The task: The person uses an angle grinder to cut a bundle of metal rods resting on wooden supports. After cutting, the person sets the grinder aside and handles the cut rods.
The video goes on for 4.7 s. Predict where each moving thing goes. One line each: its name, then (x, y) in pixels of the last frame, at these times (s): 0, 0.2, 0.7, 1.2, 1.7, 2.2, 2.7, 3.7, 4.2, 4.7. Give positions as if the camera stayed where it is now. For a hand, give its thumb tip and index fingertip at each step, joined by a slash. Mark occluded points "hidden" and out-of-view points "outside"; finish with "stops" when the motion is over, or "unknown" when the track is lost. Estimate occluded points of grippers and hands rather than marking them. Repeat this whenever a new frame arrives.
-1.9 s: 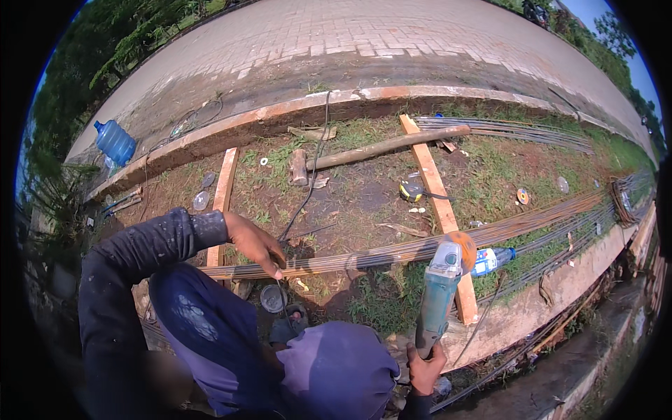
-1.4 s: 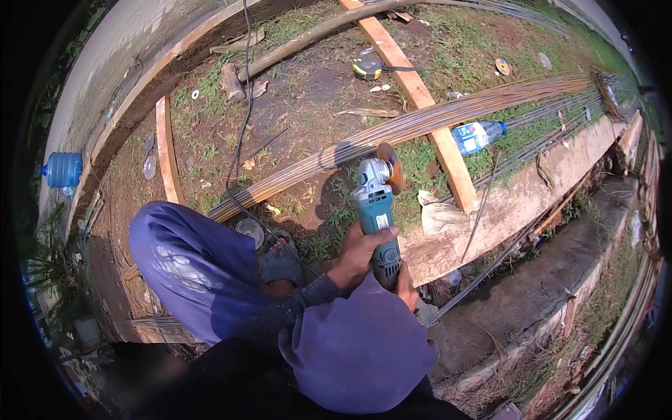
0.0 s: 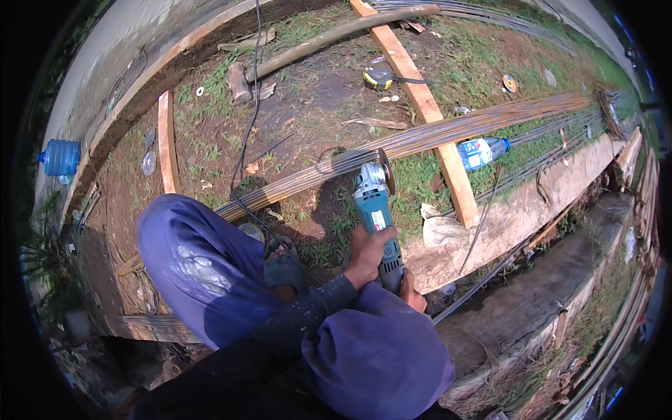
teal angle grinder: (378, 219) (378, 214) (378, 214) (378, 212) (379, 212) (378, 209) (376, 201) (375, 198) (375, 195) (374, 188)
left hand: (395, 230)/(388, 227) (398, 224)/(391, 222) (398, 222)/(392, 220) (398, 221)/(391, 220) (398, 220)/(391, 219) (397, 219)/(392, 218) (395, 210)/(390, 209) (393, 203)/(389, 205) (390, 201)/(388, 203) (389, 193)/(387, 196)
right hand: (383, 289)/(406, 265) (382, 284)/(407, 263) (384, 283)/(406, 262) (385, 281)/(406, 260) (385, 280)/(406, 258) (386, 280)/(406, 258) (383, 276)/(402, 255) (380, 274)/(400, 254) (381, 270)/(400, 254) (383, 261)/(401, 245)

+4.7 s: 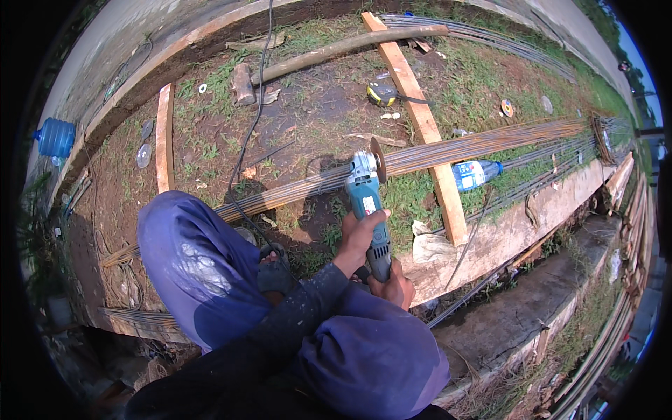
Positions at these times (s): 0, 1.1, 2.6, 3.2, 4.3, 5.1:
teal angle grinder: (369, 206) (365, 192) (373, 223) (368, 205) (372, 209) (368, 203)
left hand: (384, 212)/(381, 215) (381, 197)/(378, 199) (390, 232)/(384, 233) (385, 213)/(381, 215) (388, 218)/(383, 217) (383, 208)/(379, 210)
right hand: (372, 277)/(391, 263) (370, 264)/(389, 248) (374, 292)/(392, 277) (372, 274)/(393, 259) stops

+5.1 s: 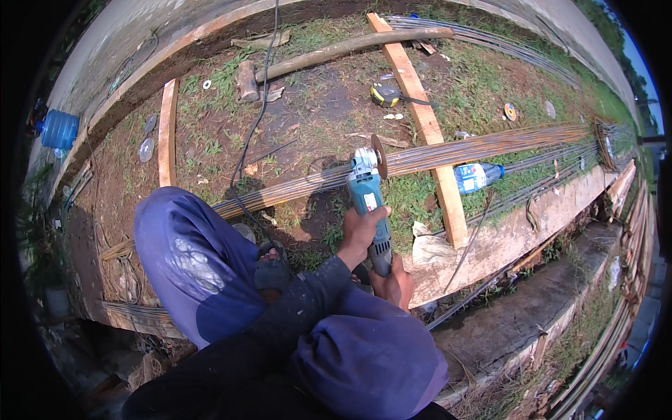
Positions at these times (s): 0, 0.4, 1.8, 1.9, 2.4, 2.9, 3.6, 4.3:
teal angle grinder: (370, 203) (365, 190) (372, 211) (369, 210) (371, 207) (367, 195) (364, 186) (364, 184)
left hand: (384, 209)/(381, 210) (382, 194)/(378, 197) (387, 219)/(384, 218) (385, 217)/(381, 217) (388, 214)/(384, 215) (383, 201)/(380, 203) (381, 192)/(377, 194) (379, 188)/(377, 191)
right hand: (374, 271)/(392, 259) (373, 258)/(386, 249) (374, 278)/(394, 264) (371, 278)/(392, 261) (373, 275)/(392, 262) (374, 265)/(389, 254) (372, 256)/(386, 247) (368, 255)/(387, 248)

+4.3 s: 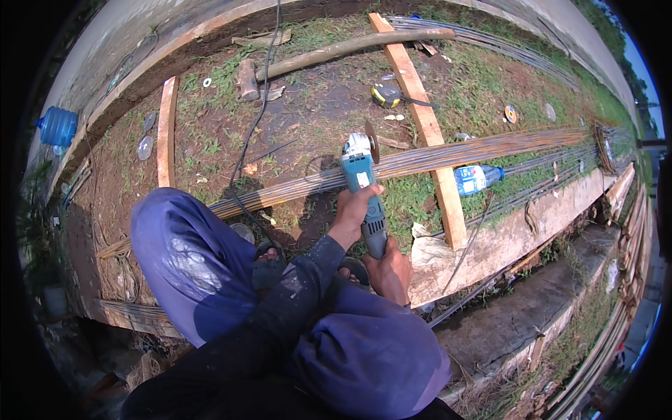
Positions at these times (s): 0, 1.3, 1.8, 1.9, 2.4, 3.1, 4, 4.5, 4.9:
right hand: (367, 256)/(386, 249) (375, 268)/(393, 259) (374, 268)/(393, 261) (374, 267)/(392, 261) (374, 265)/(392, 258) (373, 260)/(390, 250) (374, 260)/(393, 250) stops

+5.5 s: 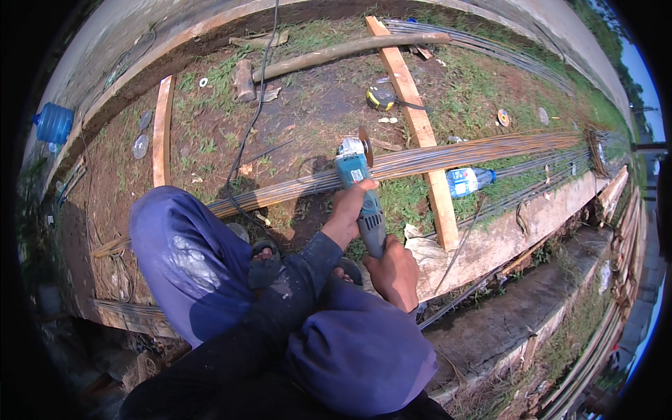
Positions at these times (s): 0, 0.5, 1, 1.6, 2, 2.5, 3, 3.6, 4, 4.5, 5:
teal angle grinder: (357, 184) (358, 185) (358, 190) (360, 196) (359, 190) (359, 186) (355, 184) (356, 183) (358, 191) (364, 199) (363, 198)
left hand: (375, 185)/(373, 188) (376, 187)/(373, 189) (377, 191)/(375, 194) (379, 199)/(377, 202) (377, 192)/(374, 194) (377, 188)/(374, 191) (374, 186)/(371, 188) (375, 185)/(373, 188) (377, 194)/(374, 197) (382, 202)/(379, 206) (381, 200)/(377, 205)
right hand: (369, 260)/(387, 249) (369, 262)/(388, 251) (372, 266)/(388, 257) (368, 274)/(388, 268) (368, 269)/(387, 257) (368, 265)/(387, 254) (365, 261)/(384, 250) (365, 260)/(384, 250) (368, 269)/(387, 261) (365, 273)/(391, 270) (365, 273)/(390, 269)

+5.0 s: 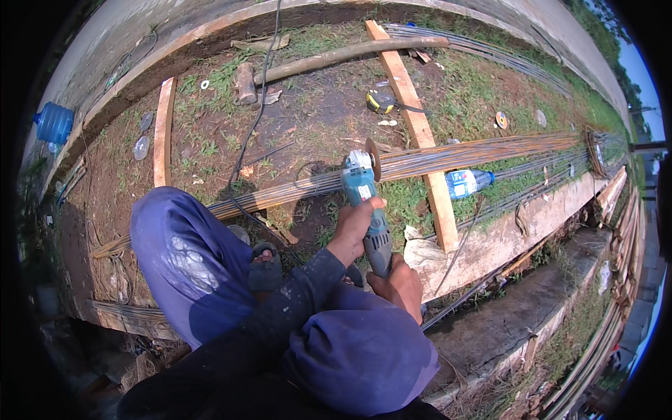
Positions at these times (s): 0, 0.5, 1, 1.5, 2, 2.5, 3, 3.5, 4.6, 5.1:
teal angle grinder: (364, 199) (365, 195) (360, 190) (362, 187) (360, 184) (360, 189) (362, 194) (361, 199) (360, 194) (359, 190)
left hand: (382, 202)/(379, 206) (381, 198)/(378, 201) (378, 193)/(376, 196) (377, 188)/(375, 191) (376, 185)/(375, 188) (358, 177)/(370, 192) (374, 193)/(372, 199) (372, 194)/(372, 202) (370, 186)/(369, 193) (368, 180)/(368, 188)
right hand: (366, 274)/(391, 270) (370, 272)/(390, 266) (372, 267)/(388, 260) (368, 263)/(388, 253) (369, 260)/(389, 250) (372, 266)/(390, 255) (373, 272)/(391, 262) (374, 276)/(391, 264) (377, 266)/(387, 260) (375, 259)/(386, 250)

